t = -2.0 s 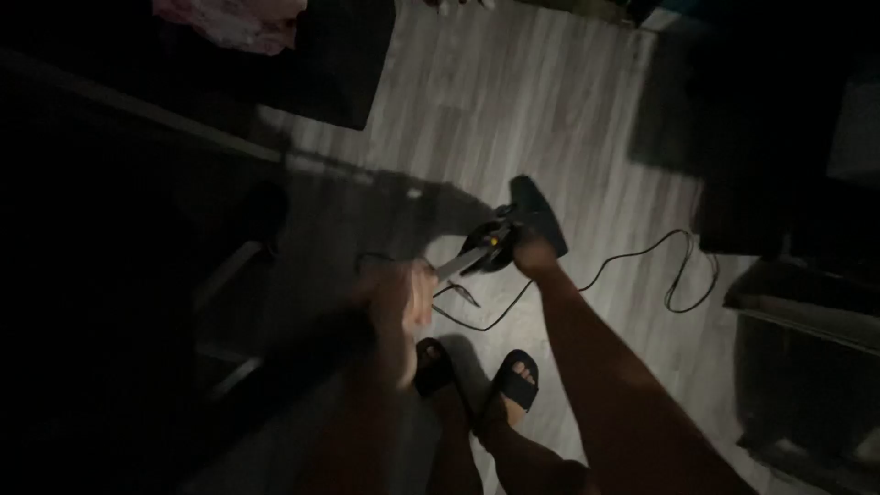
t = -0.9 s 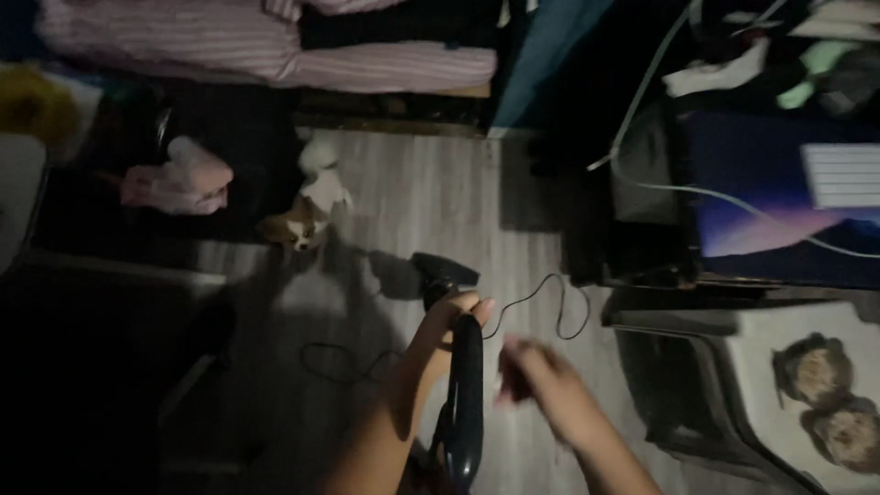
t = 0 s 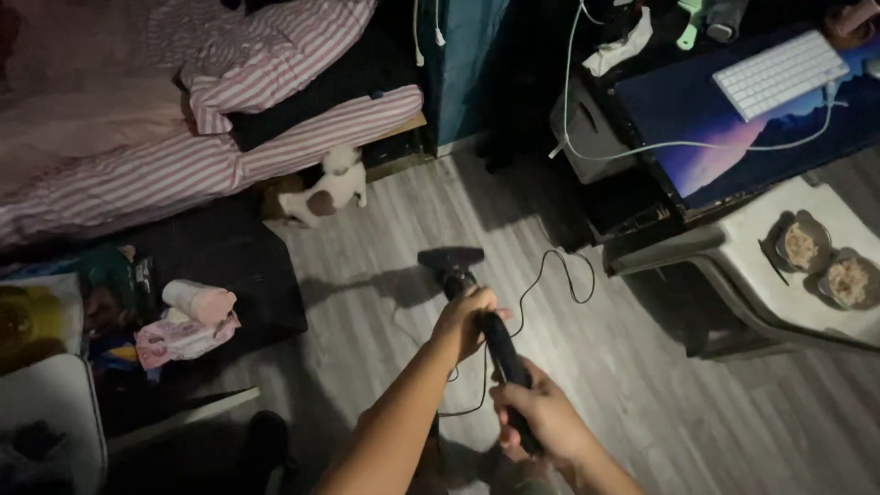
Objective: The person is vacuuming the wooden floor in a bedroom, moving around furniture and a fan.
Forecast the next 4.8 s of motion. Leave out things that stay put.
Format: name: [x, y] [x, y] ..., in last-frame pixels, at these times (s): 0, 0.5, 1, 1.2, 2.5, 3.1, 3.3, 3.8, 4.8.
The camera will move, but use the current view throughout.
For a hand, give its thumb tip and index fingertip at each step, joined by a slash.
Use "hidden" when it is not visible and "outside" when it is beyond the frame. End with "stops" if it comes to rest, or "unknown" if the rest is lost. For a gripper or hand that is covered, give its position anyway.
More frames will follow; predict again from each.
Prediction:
black corded stick vacuum: [467, 293] [504, 241] [540, 201] [535, 196] [511, 154] [518, 155] [516, 156] [461, 158] [448, 159]
left hand: [509, 314]/[495, 310] [514, 264]/[510, 266] [535, 249]/[556, 228] [530, 242]/[554, 225] [472, 202]/[514, 197] [497, 201]/[519, 198] [497, 201]/[515, 196] [455, 216]/[464, 210] [483, 221]/[488, 208]
right hand: [495, 389]/[493, 379] [499, 337]/[505, 332] [559, 289]/[564, 288] [541, 277]/[545, 279] [468, 229]/[474, 238] [481, 225]/[487, 233] [479, 224]/[485, 232] [457, 249]/[466, 245] [510, 243]/[517, 248]

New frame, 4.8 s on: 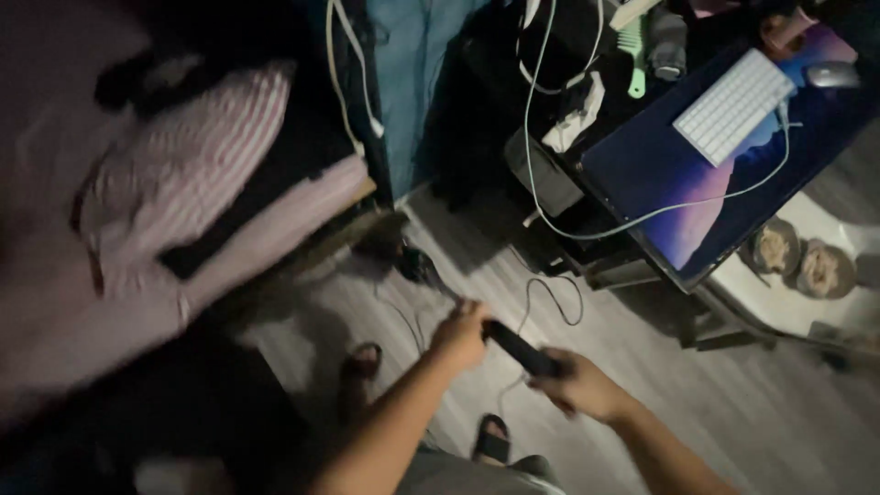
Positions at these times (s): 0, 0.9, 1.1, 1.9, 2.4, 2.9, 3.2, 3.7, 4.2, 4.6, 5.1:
black corded stick vacuum: [437, 282] [388, 323] [357, 367] [187, 485] outside [199, 479] [257, 460] [283, 450] outside outside [231, 458]
left hand: [488, 331]/[489, 316] [412, 340]/[415, 338] [414, 371]/[407, 369] [237, 492]/[259, 477] outside [261, 475]/[284, 472] [323, 460]/[343, 454] [337, 445]/[356, 438] outside outside [308, 469]/[303, 474]
right hand: [531, 380]/[538, 380] [428, 384]/[434, 380] [415, 436]/[417, 430] outside outside outside outside outside outside outside outside

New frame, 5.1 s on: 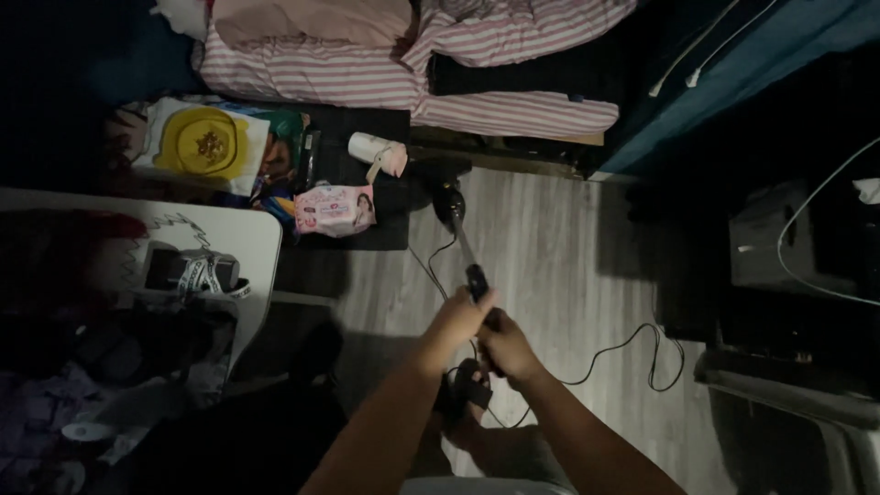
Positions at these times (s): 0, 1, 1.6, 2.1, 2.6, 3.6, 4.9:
black corded stick vacuum: [461, 237] [515, 251] [517, 273] [487, 339] [466, 317] [575, 282] [435, 298]
left hand: [495, 293]/[470, 296] [458, 357]/[458, 369] [525, 343]/[498, 307] [564, 391]/[565, 387] [542, 334]/[518, 350] [668, 314]/[635, 320] [503, 277]/[468, 268]
right hand: [473, 322]/[474, 322] [573, 337]/[578, 332] [596, 369]/[595, 355] [633, 438]/[639, 426] [580, 397]/[589, 392] [710, 380]/[710, 370] [518, 289]/[519, 282]

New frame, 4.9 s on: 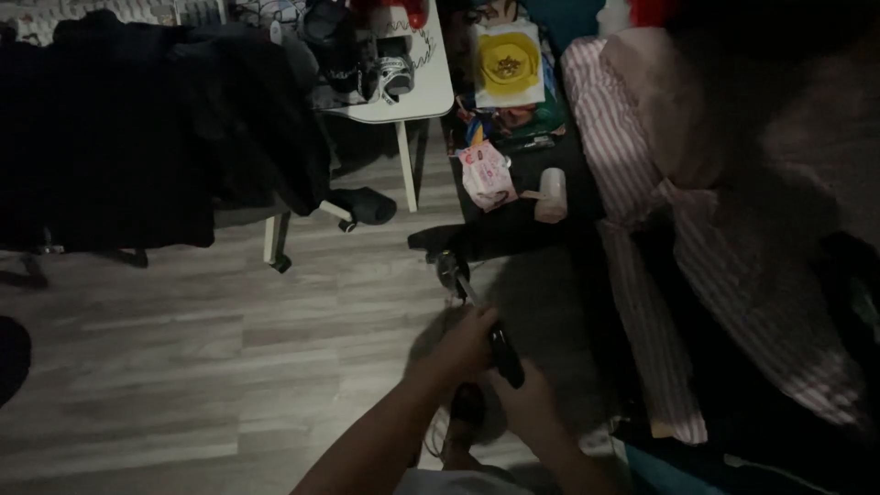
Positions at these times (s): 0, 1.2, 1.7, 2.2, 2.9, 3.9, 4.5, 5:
black corded stick vacuum: [465, 289] [365, 174] [352, 157] [385, 161] [412, 180] [399, 184] [390, 189] [373, 195]
office chair draped with clothes: [165, 144] [76, 62] [115, 50] [124, 158] [178, 138] [97, 171] [24, 254] [49, 279]
left hand: [499, 354]/[500, 316] [197, 58]/[178, 1] [153, 35]/[152, 9] [114, 165]/[125, 127] [347, 133]/[347, 86] [134, 251]/[148, 219] [269, 289]/[241, 244] [301, 271]/[263, 253]
right hand: [490, 371]/[498, 375] [383, 162]/[401, 164] [374, 131]/[397, 139] [400, 128]/[416, 141] [429, 146]/[446, 158] [439, 169]/[445, 166] [439, 175]/[449, 178] [428, 185]/[439, 188]

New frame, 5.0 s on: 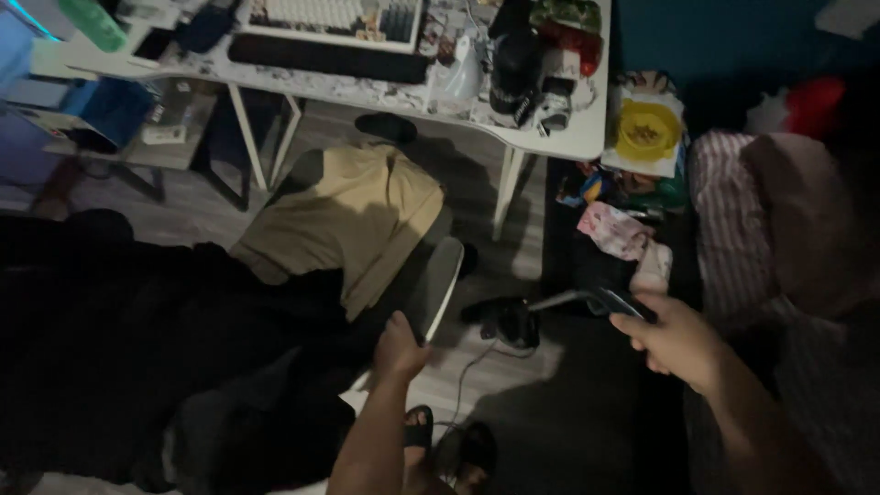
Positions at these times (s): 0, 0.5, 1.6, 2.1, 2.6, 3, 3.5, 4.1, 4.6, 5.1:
black corded stick vacuum: [542, 307] [514, 303] [520, 328] [518, 317] [482, 303] [391, 257] [389, 182] [462, 199] [471, 213] [479, 221]
office chair draped with clothes: [234, 330] [214, 327] [202, 409] [192, 402] [181, 394] stops
left hand: [432, 347]/[397, 316] [299, 413]/[291, 389] outside unknown
right hand: [614, 318]/[619, 318] [565, 315]/[582, 306] [583, 350]/[594, 332] [590, 349]/[601, 344] [541, 359]/[553, 357] [456, 332]/[482, 329] [476, 242]/[483, 231] [497, 259]/[507, 242] [526, 259]/[535, 250] [545, 269]/[552, 246]

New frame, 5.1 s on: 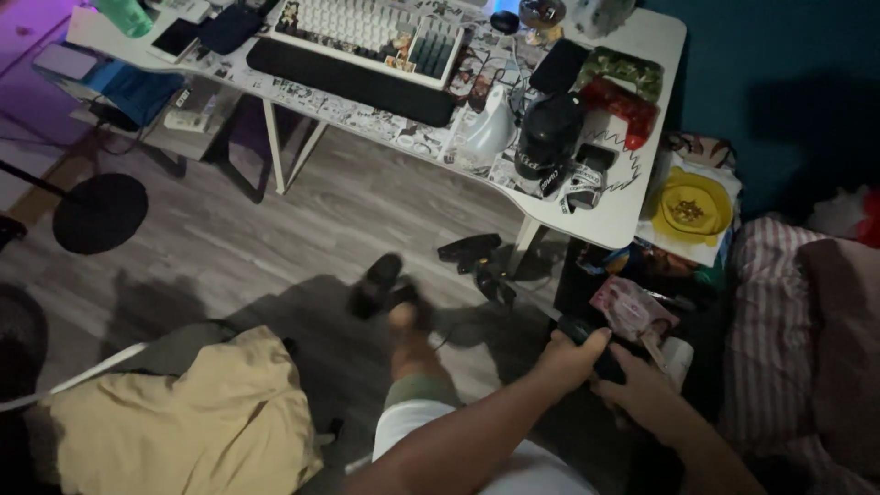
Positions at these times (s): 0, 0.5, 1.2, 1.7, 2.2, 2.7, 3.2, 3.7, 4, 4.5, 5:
black corded stick vacuum: [525, 298] [473, 297] [379, 265] [396, 283] [512, 309] [532, 317] [526, 253] [540, 162] [538, 137] [536, 165] [539, 174]
left hand: [604, 335]/[570, 339] [535, 342]/[526, 354] [389, 342]/[388, 340] [389, 350]/[391, 350] [519, 383]/[505, 392] [539, 402]/[522, 403] [524, 312]/[511, 310] [535, 218]/[529, 205] [535, 189]/[530, 183] [525, 246]/[510, 243] [526, 239]/[512, 228]
right hand: [592, 385]/[603, 351] [522, 400]/[524, 363] [359, 361]/[380, 340] [361, 363]/[375, 355] [479, 382]/[509, 376] [509, 389]/[515, 383] [498, 316]/[496, 324] [510, 227]/[522, 227] [508, 199]/[510, 199] [506, 252]/[501, 257] [516, 247]/[522, 250]

